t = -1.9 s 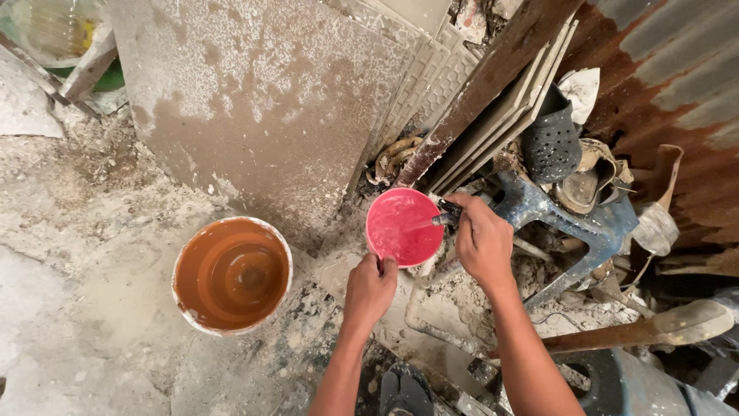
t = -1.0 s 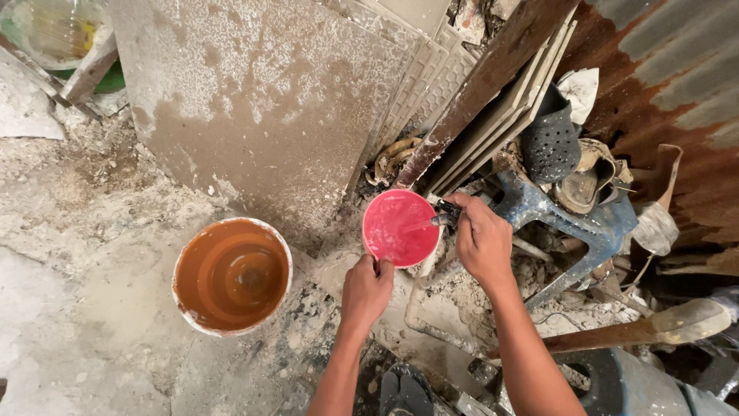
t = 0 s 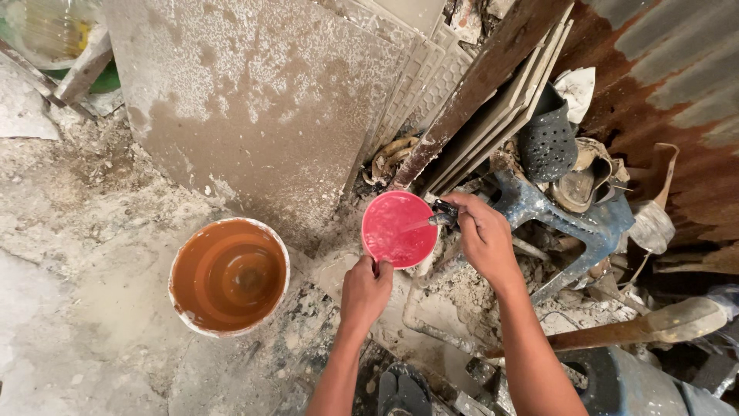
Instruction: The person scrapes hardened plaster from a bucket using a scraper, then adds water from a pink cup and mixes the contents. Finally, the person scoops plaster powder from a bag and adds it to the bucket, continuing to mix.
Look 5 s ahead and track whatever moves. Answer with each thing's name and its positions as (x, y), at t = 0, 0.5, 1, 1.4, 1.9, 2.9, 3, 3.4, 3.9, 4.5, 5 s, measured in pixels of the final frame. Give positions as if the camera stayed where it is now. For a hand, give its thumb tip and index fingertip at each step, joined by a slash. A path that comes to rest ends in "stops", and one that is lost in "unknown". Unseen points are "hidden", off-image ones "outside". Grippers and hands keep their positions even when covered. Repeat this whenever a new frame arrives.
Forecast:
pink plastic cup: (400, 229) (399, 231) (399, 230) (398, 230) (356, 234) (163, 314) (157, 314) (144, 302) (213, 262) outside outside
black faucet handle: (448, 209) (447, 211) (446, 214) (449, 223) (455, 229) (455, 229) (455, 229) (455, 229) (455, 229) (455, 229) hidden
left hand: (385, 262)/(386, 277) (386, 262)/(385, 278) (385, 263)/(388, 275) (385, 262)/(385, 277) (346, 267)/(342, 284) (188, 341)/(180, 358) (186, 344)/(178, 358) (188, 330)/(177, 336) (229, 303)/(222, 298) (361, 7)/outside (272, 149)/(291, 109)
right hand: (466, 211)/(449, 198) (466, 215)/(448, 199) (468, 216)/(446, 205) (470, 226)/(449, 226) (480, 231)/(464, 237) (283, 296)/(286, 284) (286, 289)/(286, 281) (298, 276)/(291, 269) (337, 266)/(328, 258) (499, 301)/(481, 275) (351, 316)/(333, 316)

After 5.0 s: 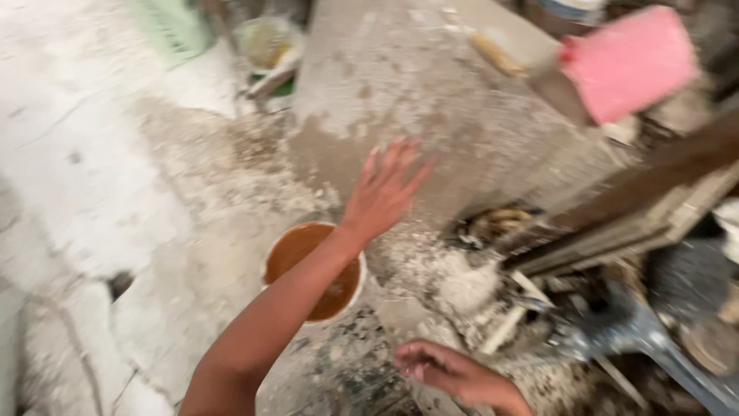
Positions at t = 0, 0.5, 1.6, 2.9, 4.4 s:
orange bucket: (313, 272) (312, 274) outside outside outside
left hand: (398, 185)/(429, 157) (273, 265)/(264, 276) unknown
right hand: (413, 364)/(394, 355) (333, 257)/(350, 270) outside outside outside

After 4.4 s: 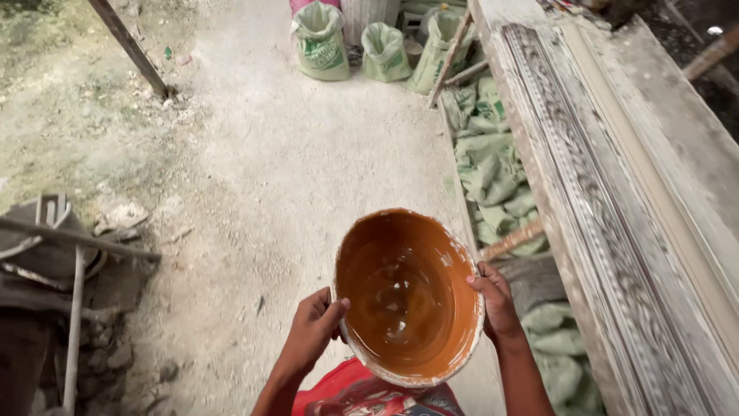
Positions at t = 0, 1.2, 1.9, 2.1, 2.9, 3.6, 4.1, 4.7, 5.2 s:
orange bucket: (408, 296) (333, 45) (329, 33) (314, 57) (342, 114) (356, 116) (342, 76) stops
left hand: (345, 301)/(346, 314) (298, 38)/(295, 46) (300, 23)/(300, 28) (294, 37)/(288, 43) (329, 101)/(328, 106) (334, 105)/(335, 110) (315, 29)/(315, 18) (315, 38)/(321, 29) (308, 39)/(318, 35)
right hand: (471, 276)/(468, 277) (371, 58)/(376, 62) (354, 45)/(352, 47) (330, 69)/(329, 76) (356, 123)/(357, 129) (376, 127)/(380, 135) (332, 44)/(335, 43) (332, 76)/(337, 76) (334, 75)/(341, 75)

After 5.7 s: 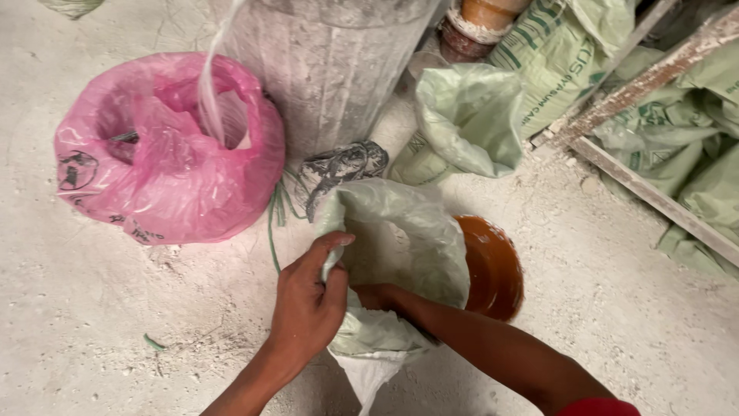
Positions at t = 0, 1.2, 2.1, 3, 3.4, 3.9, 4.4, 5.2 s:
left hand: (336, 269)/(350, 238) (368, 248)/(365, 217) (366, 263)/(369, 220) (337, 264)/(338, 220) (330, 260)/(332, 225) (353, 258)/(353, 222) (361, 242)/(355, 213) (338, 247)/(340, 219)
right hand: (331, 312)/(328, 293) (461, 263)/(463, 253) (356, 272)/(368, 251) (316, 243)/(328, 227) (323, 294)/(325, 279) (365, 285)/(351, 275) (474, 250)/(459, 236) (426, 279)/(414, 270)

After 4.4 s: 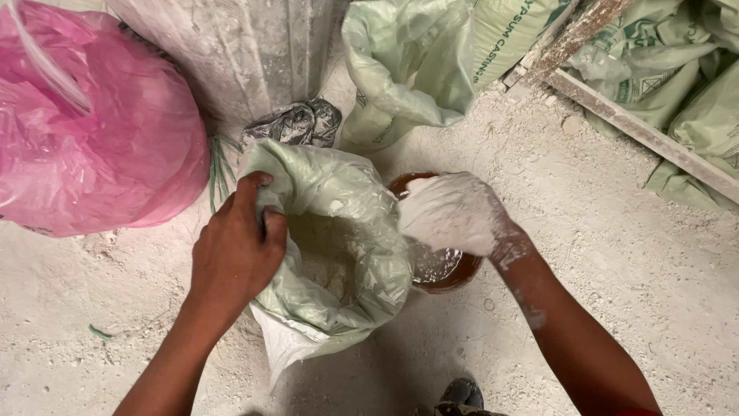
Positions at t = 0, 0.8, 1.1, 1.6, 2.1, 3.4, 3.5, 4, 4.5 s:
open green plaster bag with white corner: (327, 246) (309, 240) (279, 225) (288, 239) (297, 245) (312, 249) (309, 248) (302, 256) (284, 247)
left hand: (271, 210)/(265, 176) (243, 217)/(243, 185) (202, 211)/(205, 185) (257, 238)/(261, 207) (233, 209)/(236, 191) (246, 213)/(237, 192) (248, 192)/(228, 195) (254, 195)/(216, 177) (213, 181)/(174, 165)
right hand: (423, 206)/(410, 192) (365, 242)/(357, 233) (301, 207)/(286, 166) (281, 239)/(270, 202) (286, 282)/(273, 247) (438, 222)/(433, 200) (433, 205)/(427, 181) (322, 250)/(339, 237) (291, 287)/(296, 269)

